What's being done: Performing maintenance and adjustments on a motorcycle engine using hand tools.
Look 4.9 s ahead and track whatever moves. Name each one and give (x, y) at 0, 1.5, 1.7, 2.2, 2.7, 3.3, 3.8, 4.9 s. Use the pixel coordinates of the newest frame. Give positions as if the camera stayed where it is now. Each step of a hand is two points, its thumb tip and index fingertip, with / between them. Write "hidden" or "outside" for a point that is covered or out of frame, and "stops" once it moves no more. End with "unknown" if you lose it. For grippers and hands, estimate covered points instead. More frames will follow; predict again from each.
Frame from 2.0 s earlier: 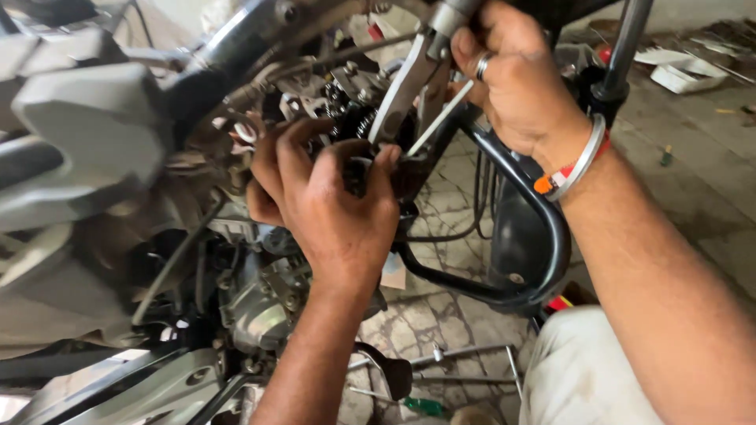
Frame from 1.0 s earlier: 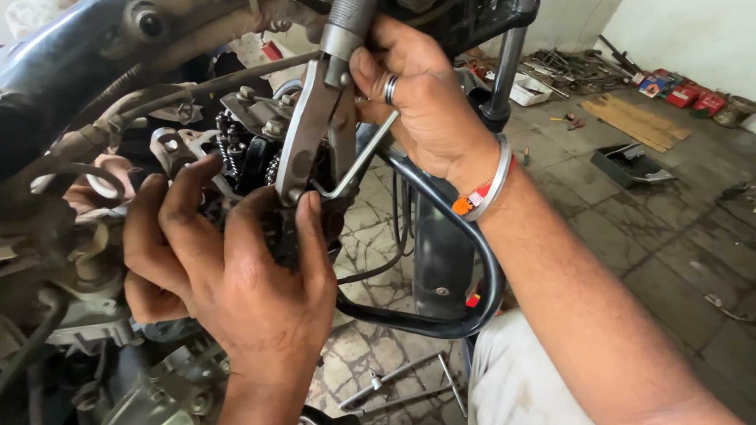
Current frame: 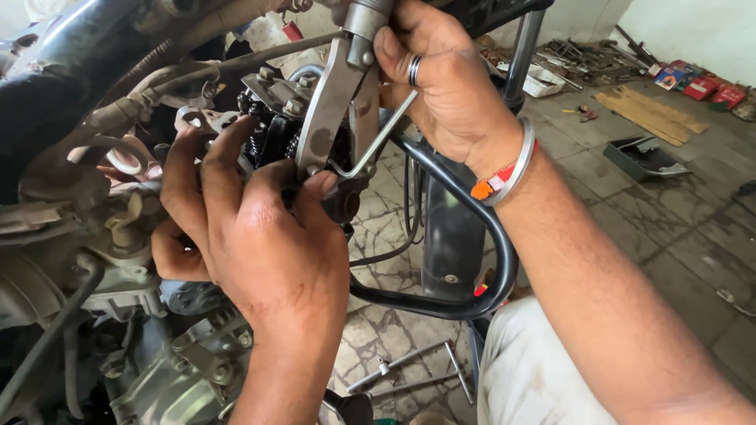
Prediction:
metal valve spring compressor tool: (348, 77) (359, 79) (373, 69) (386, 62) (384, 58) (385, 57) (387, 59) (379, 59)
left hand: (328, 183)/(306, 183) (313, 183)/(270, 166) (316, 178)/(279, 172) (332, 177)/(304, 161) (333, 175)/(307, 150) (333, 175)/(301, 148) stops
right hand: (381, 46)/(358, 14) outside outside outside outside outside outside (393, 10)/outside

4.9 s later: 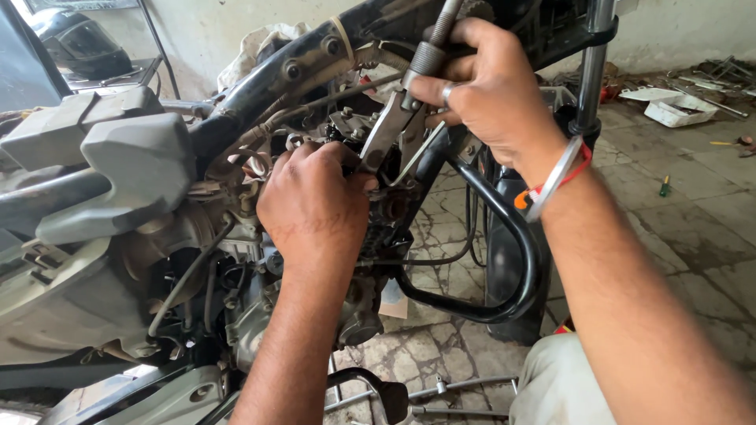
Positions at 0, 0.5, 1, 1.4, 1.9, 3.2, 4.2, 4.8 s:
right hand: (413, 80)/(428, 43) (411, 84)/(419, 38) (409, 81)/(416, 41) (409, 79)/(414, 44) (406, 84)/(410, 51) stops

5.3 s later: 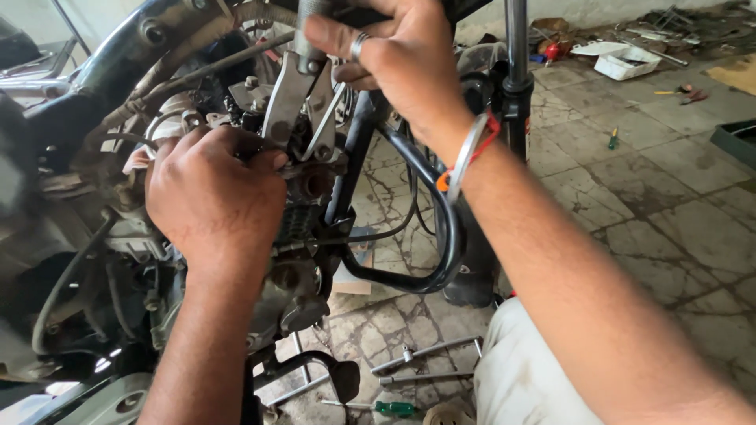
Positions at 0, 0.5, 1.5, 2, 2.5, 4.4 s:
metal valve spring compressor tool: (305, 77) (288, 117) hidden hidden hidden (309, 79)
right hand: (314, 33)/(322, 10) (583, 105)/(563, 115) (305, 407)/(308, 392) (309, 398)/(306, 388) (349, 384)/(341, 379) unknown

